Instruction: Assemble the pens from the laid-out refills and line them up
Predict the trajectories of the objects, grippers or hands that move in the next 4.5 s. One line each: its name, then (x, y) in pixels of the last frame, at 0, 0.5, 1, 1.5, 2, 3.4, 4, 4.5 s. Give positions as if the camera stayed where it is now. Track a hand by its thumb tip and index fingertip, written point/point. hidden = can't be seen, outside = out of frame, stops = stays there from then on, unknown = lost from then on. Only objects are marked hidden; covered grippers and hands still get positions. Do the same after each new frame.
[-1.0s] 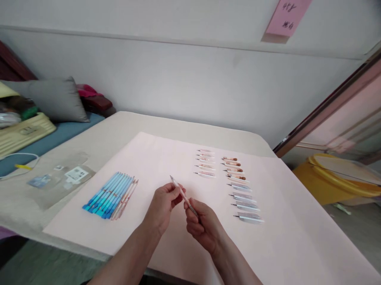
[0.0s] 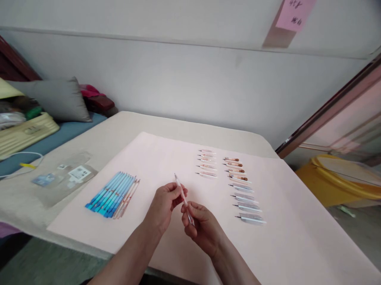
pink patterned pen: (184, 199) (157, 199) (134, 199) stops
white pen refill: (206, 174) (206, 174) (206, 174) (206, 174) (202, 172) (186, 191) (177, 192) (178, 195)
pale pink pen front barrel: hidden hidden hidden hidden (205, 172) (182, 197) (160, 181) (162, 182)
left hand: (182, 186)/(186, 188) (148, 189)/(148, 191) (182, 219)/(183, 216) (181, 218)/(183, 215) (184, 212)/(185, 208) (184, 193)/(182, 193) (164, 184)/(160, 181) (165, 180)/(162, 180)
right hand: (188, 202)/(184, 210) (186, 202)/(184, 205) (190, 199)/(188, 200) (212, 191)/(211, 180) (210, 186)/(210, 176) (191, 196)/(190, 201) (189, 202)/(187, 205) (192, 206)/(189, 209)

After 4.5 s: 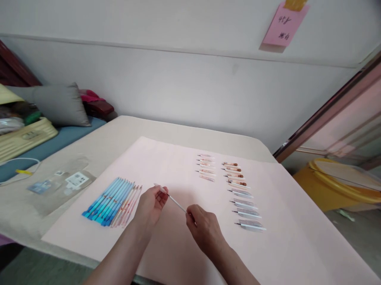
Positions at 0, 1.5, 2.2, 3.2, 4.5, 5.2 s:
white pen refill: (177, 203) (178, 197) (171, 193) (171, 190) hidden hidden
pale pink pen front barrel: (161, 188) (167, 191) (163, 190) (167, 186) (170, 190) (171, 194)
pink patterned pen rear barrel: (207, 178) (207, 178) (194, 188) (181, 199) (180, 204) (178, 210)
left hand: (164, 187)/(161, 187) (169, 192)/(167, 191) (165, 189)/(162, 188) (171, 186)/(170, 187) (170, 183)/(167, 180) (170, 184)/(168, 181)
right hand: (191, 213)/(188, 217) (207, 190)/(209, 183) (198, 190)/(197, 192) (189, 202)/(185, 207) (183, 207)/(184, 215) (181, 210)/(179, 216)

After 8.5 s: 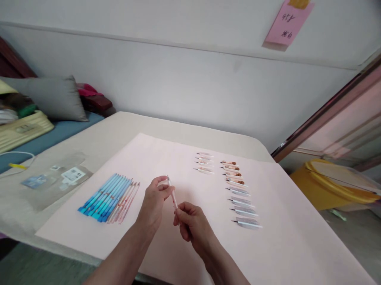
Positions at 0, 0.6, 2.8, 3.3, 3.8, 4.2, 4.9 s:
pale pink pen front barrel: (171, 186) (171, 187) (137, 193) stops
pink patterned pen rear barrel: (176, 205) (176, 209) (126, 214) stops
white pen refill: (204, 170) (204, 170) (204, 170) (204, 170) (204, 170) (201, 170) (196, 186)
orange patterned pen rear barrel: (205, 169) (205, 169) (205, 169) (205, 169) (205, 169) (203, 169) (198, 184)

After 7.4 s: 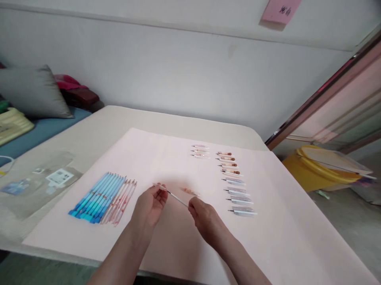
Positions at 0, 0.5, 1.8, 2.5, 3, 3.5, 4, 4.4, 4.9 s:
white pen refill: (179, 199) (180, 199) (182, 200) (168, 186) (169, 187) (170, 188) hidden hidden hidden
pale pink pen front barrel: (161, 188) (159, 187) (172, 193) (155, 184) (155, 182) (163, 183) (167, 185) stops
orange patterned pen rear barrel: (190, 192) (190, 192) (190, 192) (190, 191) (187, 195) (184, 195) (185, 196) (184, 198) (180, 205)
left hand: (161, 185)/(158, 184) (160, 186)/(158, 185) (176, 191)/(172, 192) (158, 183)/(156, 184) (158, 180)/(155, 181) (166, 181)/(164, 183) (171, 183)/(169, 184) (173, 183)/(171, 184) (170, 181)/(173, 183)
right hand: (193, 207)/(192, 212) (196, 207)/(195, 213) (193, 199)/(193, 204) (197, 195)/(195, 197) (196, 199)/(191, 203) (195, 200)/(188, 202) (196, 200)/(190, 206) (190, 203)/(187, 208) (182, 209)/(182, 216)

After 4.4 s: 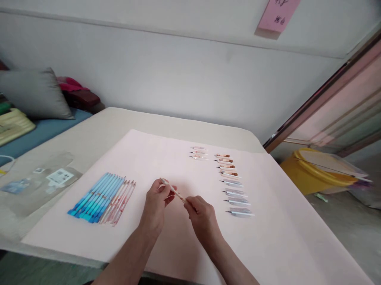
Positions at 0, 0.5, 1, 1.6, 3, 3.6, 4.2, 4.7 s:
pale pink pen front barrel: (167, 185) (167, 186) (168, 188) (170, 190) (169, 189) (170, 187) (170, 188) (140, 201)
orange patterned pen rear barrel: (182, 198) (178, 204) (178, 206) (179, 205) (179, 210) (179, 207) (176, 206) (142, 222)
left hand: (171, 183)/(170, 185) (169, 181)/(171, 183) (169, 182)/(169, 180) (168, 181)/(168, 179) (169, 184)/(164, 173) (172, 184)/(166, 175) (167, 184)/(157, 174) (208, 238)/(210, 234)
right hand: (188, 203)/(184, 208) (180, 209)/(179, 216) (179, 208)/(180, 217) (179, 209)/(181, 216) (180, 210)/(178, 214) (178, 208)/(181, 217) (176, 209)/(179, 215) (142, 221)/(142, 214)

